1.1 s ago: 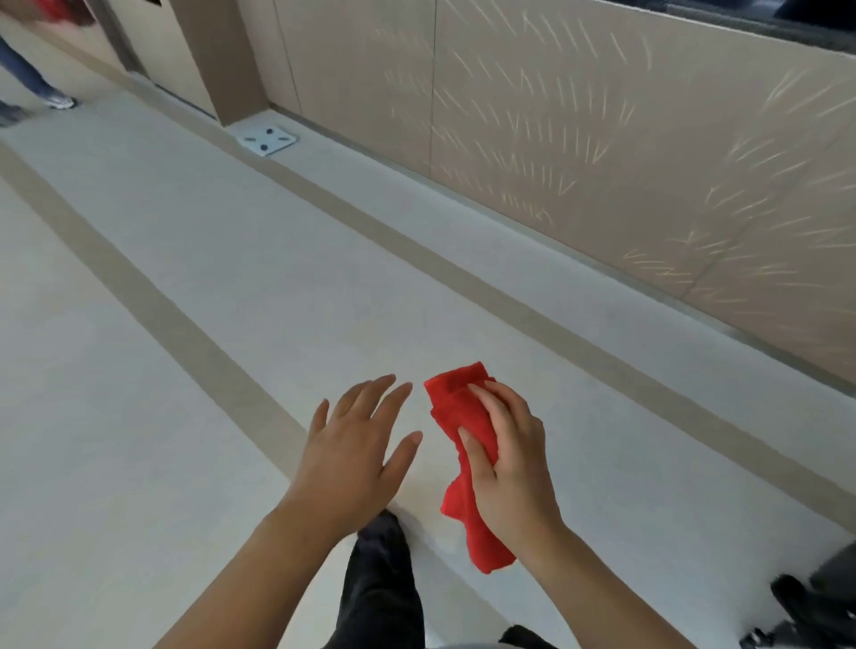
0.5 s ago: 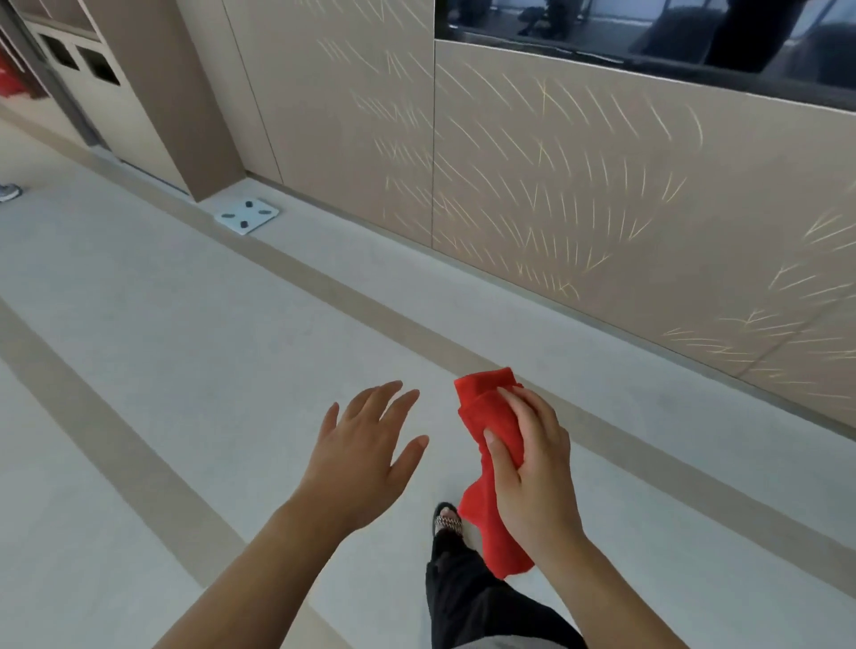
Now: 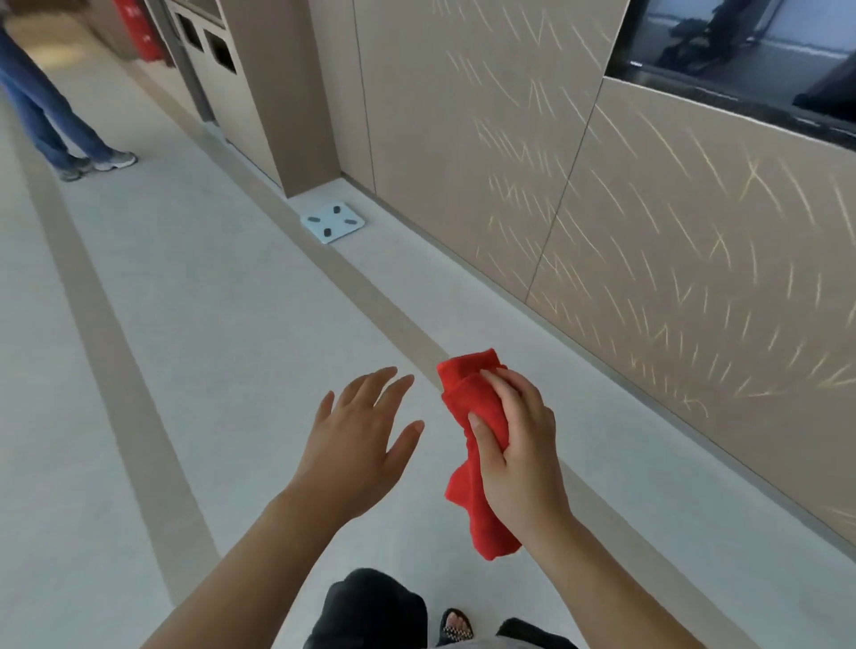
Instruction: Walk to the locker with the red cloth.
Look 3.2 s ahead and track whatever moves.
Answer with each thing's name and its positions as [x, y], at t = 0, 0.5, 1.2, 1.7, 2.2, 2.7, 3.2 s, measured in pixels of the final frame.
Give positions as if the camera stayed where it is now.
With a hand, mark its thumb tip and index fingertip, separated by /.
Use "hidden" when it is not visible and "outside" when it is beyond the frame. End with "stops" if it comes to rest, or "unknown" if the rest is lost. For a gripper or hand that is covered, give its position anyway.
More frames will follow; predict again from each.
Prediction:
red cloth: [476, 451] [308, 216] [247, 95] [188, 64] [169, 26] outside outside
left hand: [420, 421]/[411, 375] [267, 196]/[270, 190] [218, 77]/[223, 83] [159, 42]/[164, 49] [150, 12]/[159, 19] outside outside
right hand: [474, 414]/[477, 373] [306, 194]/[311, 179] [242, 82]/[249, 80] [184, 53]/[189, 50] [168, 16]/[174, 15] outside outside

